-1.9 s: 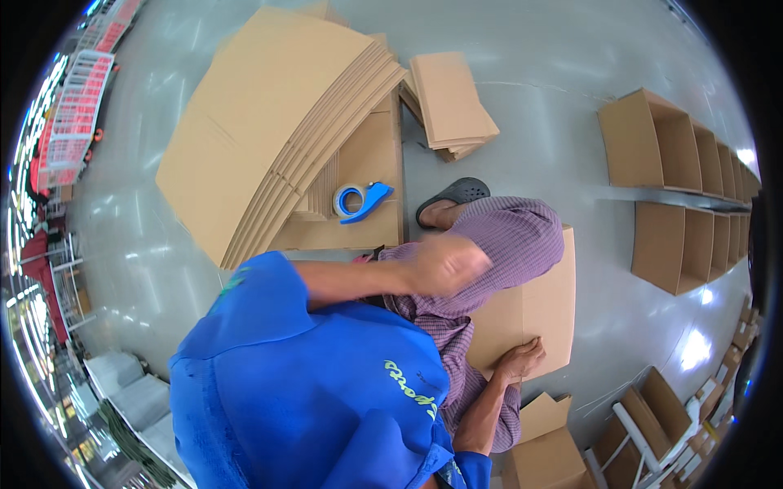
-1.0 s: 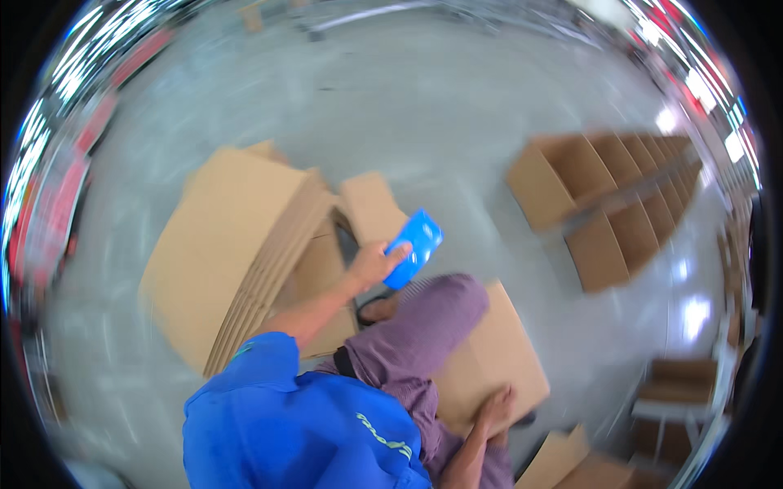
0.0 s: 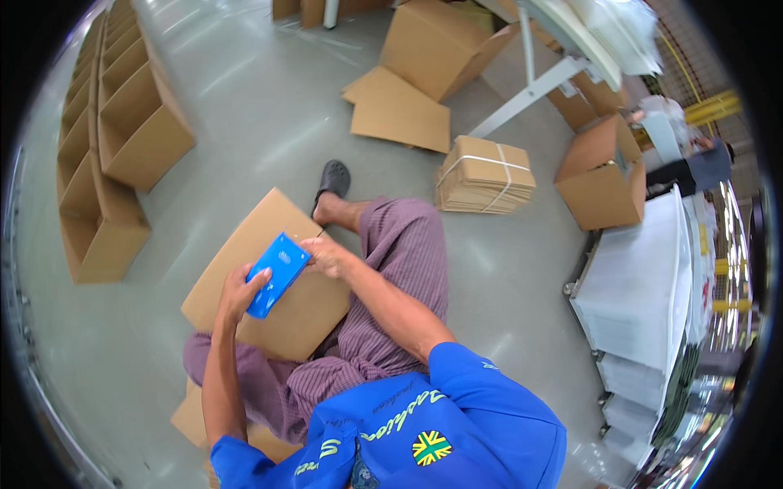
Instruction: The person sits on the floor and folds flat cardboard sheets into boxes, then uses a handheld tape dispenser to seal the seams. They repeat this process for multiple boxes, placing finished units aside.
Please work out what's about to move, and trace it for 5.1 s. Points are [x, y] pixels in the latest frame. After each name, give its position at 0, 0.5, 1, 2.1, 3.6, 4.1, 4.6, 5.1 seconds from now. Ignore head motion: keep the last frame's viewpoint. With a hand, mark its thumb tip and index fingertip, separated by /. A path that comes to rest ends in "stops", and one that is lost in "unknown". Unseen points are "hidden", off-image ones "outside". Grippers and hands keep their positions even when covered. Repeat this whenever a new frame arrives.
blue handheld tape dispenser: [276, 274] [265, 290] [278, 280] [284, 276] [222, 369] [220, 372] [221, 382] [227, 366]
brown cardboard box with closed flaps: [272, 281] [272, 281] [272, 281] [268, 283] [268, 299] [254, 305] [246, 307] [274, 285]
left hand: [269, 271]/[265, 278] [261, 283]/[257, 291] [279, 275]/[267, 284] [292, 269]/[274, 281] [229, 367]/[226, 368] [231, 369]/[229, 369] [229, 381]/[227, 383] [236, 360]/[226, 367]
right hand: [294, 241]/[288, 246] [316, 221]/[316, 229] [323, 213]/[331, 222] [319, 191]/[330, 181] [287, 217]/[302, 188] [219, 311]/[213, 285] [221, 310]/[216, 286] [232, 346]/[203, 326]

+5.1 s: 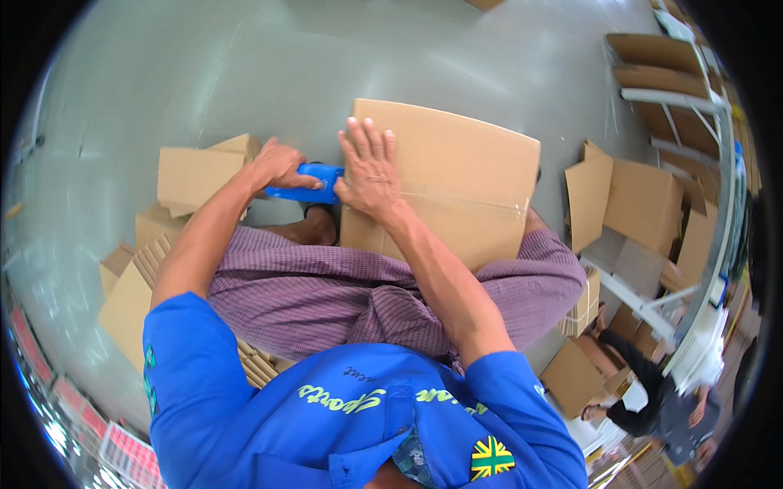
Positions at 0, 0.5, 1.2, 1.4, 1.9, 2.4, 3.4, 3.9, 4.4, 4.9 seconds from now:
blue handheld tape dispenser: [308, 183] [295, 154] [397, 166] [398, 164] [400, 163] [354, 119] [303, 150] [325, 147] [332, 146] [342, 148]
brown cardboard box with closed flaps: [440, 191] [448, 195] [432, 176] [435, 175] [434, 178] [467, 140] [483, 156] [476, 159] [478, 157] [496, 126]
left hand: [317, 186]/[292, 174] [295, 136]/[276, 146] [406, 197]/[396, 185] [403, 196]/[394, 186] [404, 199]/[399, 178] [366, 156]/[344, 136] [323, 177]/[297, 158] [347, 171]/[321, 165] [352, 170]/[327, 160] [353, 175]/[333, 155]
right hand: [343, 179]/[344, 132] [370, 171]/[387, 140] [513, 186]/[497, 184] [513, 183]/[492, 184] [511, 202]/[510, 206] [499, 185]/[532, 180] [452, 211]/[460, 175] [454, 218]/[464, 185] [444, 212]/[457, 180] [465, 196]/[472, 173]

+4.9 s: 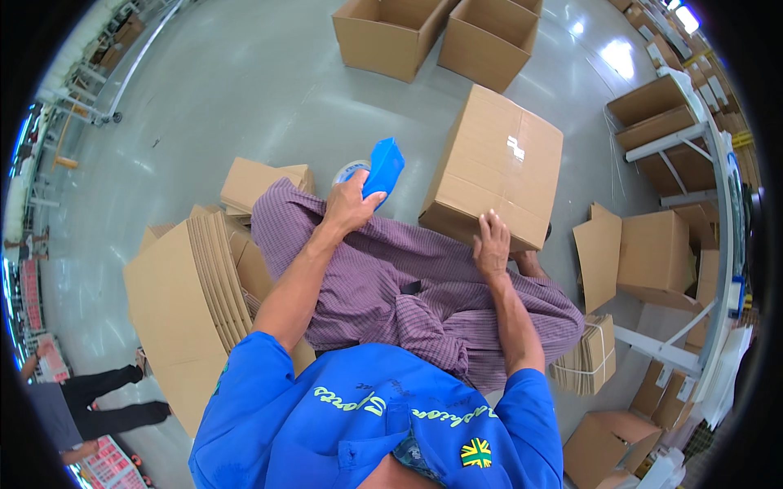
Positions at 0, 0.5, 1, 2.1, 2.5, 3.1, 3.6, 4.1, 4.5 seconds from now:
blue handheld tape dispenser: [377, 172] [423, 197] [450, 245] [425, 207] [425, 208] [426, 208] [359, 185] [390, 198] [407, 142]
left hand: [382, 193]/[369, 179] [403, 219]/[416, 207] [427, 255]/[432, 233] [425, 209]/[404, 197] [427, 210]/[408, 197] [435, 213]/[410, 198] [369, 185]/[345, 174] [396, 199]/[381, 187] [409, 149]/[392, 142]
right hand: [477, 240]/[482, 217] [452, 271]/[459, 248] [477, 241]/[471, 241] [533, 253]/[530, 261] [481, 277]/[482, 274] [504, 230]/[492, 241] [502, 230]/[493, 241] [497, 230]/[487, 240] [477, 233]/[470, 240]

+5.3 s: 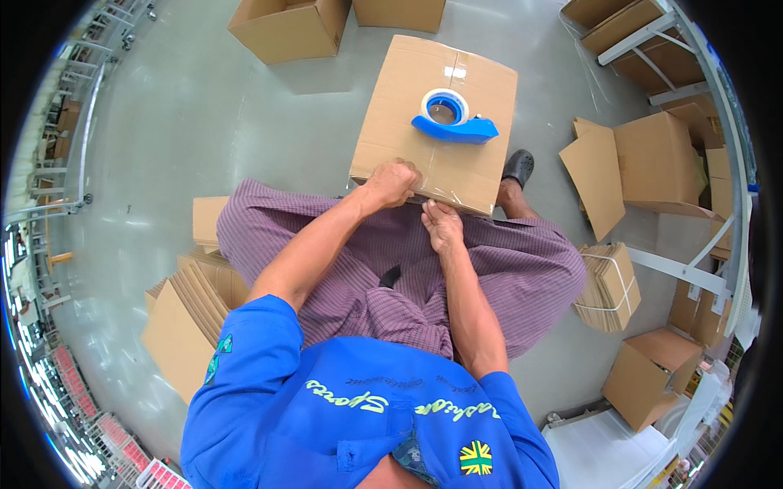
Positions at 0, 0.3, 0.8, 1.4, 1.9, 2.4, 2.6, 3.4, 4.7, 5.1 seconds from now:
brown cardboard box with closed flaps: [437, 125] [435, 125] [437, 125] [437, 126] [437, 122] [443, 121] [441, 119] [442, 111] [428, 181] [427, 179]
left hand: [410, 191]/[410, 184] [414, 195]/[415, 184] [376, 170]/[371, 154] [404, 189]/[384, 176] [361, 172]/[355, 160] [367, 174]/[357, 171] [369, 171]/[366, 168] [366, 131]/[350, 129] [371, 226]/[364, 225] [351, 233]/[350, 226]
right hand: [430, 201]/[434, 202] [427, 205]/[431, 197] [486, 207]/[501, 195] [456, 193]/[470, 199] [497, 211]/[508, 206] [490, 207]/[497, 205] [487, 201]/[490, 199] [514, 179]/[511, 183] [459, 250]/[461, 250] [442, 246]/[468, 244]

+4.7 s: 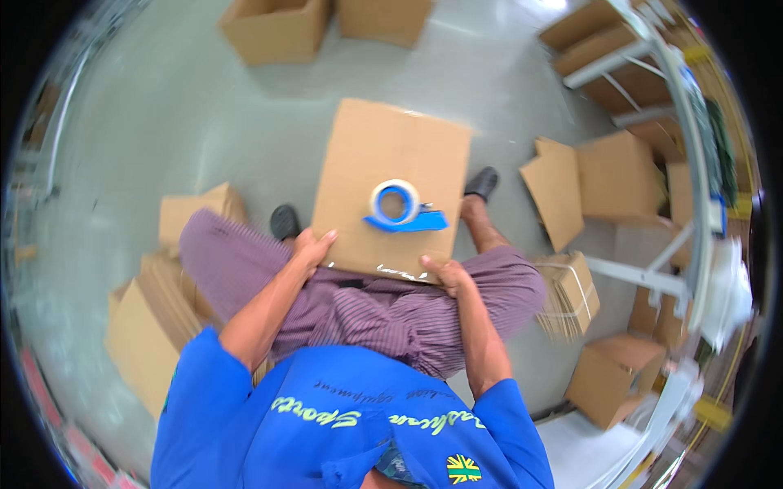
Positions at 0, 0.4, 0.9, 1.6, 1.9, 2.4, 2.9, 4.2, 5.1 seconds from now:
blue handheld tape dispenser: [401, 209] [401, 209] [401, 209] [403, 214] [394, 212] [361, 158] [268, 101] [270, 107] [290, 141]
brown cardboard box with closed flaps: [394, 189] [392, 187] [386, 189] [385, 191] [385, 191] [385, 191] [385, 191] [377, 184] [383, 186]
left hand: [335, 232]/[329, 231] [316, 238]/[314, 232] [316, 237]/[314, 236] [392, 228]/[400, 199] [377, 239]/[391, 218] [333, 176]/[334, 155] [269, 100]/[250, 99] [275, 103]/[255, 102] [292, 138]/[277, 138]
right hand: [421, 258]/[422, 259] [404, 254]/[429, 252] [399, 256]/[426, 249] [436, 227]/[459, 202] [432, 221]/[434, 202] [459, 182]/[457, 182] [485, 139]/[484, 141] [450, 128]/[453, 144] [452, 132]/[453, 147]

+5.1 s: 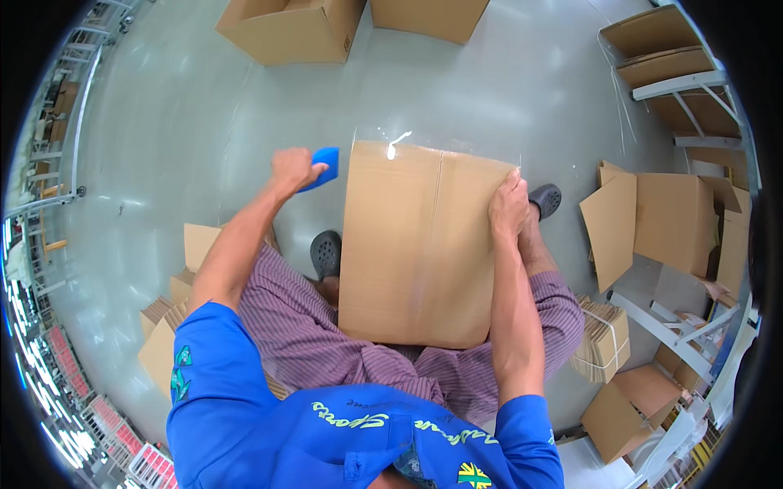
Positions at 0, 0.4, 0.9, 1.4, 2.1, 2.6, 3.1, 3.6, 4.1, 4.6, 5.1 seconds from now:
blue handheld tape dispenser: [319, 167] [388, 243] [424, 292] [424, 292] [424, 292] [424, 292] [424, 292] [424, 292] [389, 262] [193, 257] [183, 261]
brown cardboard box with closed flaps: [427, 244] [431, 249] [432, 243] [430, 242] [431, 239] [427, 244] [425, 242] [428, 244] [397, 252] [339, 200] [298, 229]
left hand: [321, 165]/[304, 163] [377, 279]/[378, 265] [434, 181]/[439, 157] [452, 160]/[445, 152] [387, 136]/[345, 116] [375, 132]/[359, 114] [375, 132]/[369, 135] [372, 195]/[359, 188] [385, 275]/[385, 258] [210, 262]/[196, 250] [198, 253]/[198, 255]
right hand: [514, 172]/[512, 184] [484, 178]/[493, 163] [450, 188]/[450, 164] [453, 173]/[453, 152] [511, 159]/[527, 176] [524, 156]/[521, 172] [521, 157]/[502, 170] [512, 213]/[504, 214] [487, 222]/[460, 218] [440, 204]/[454, 203] [389, 217]/[386, 214]

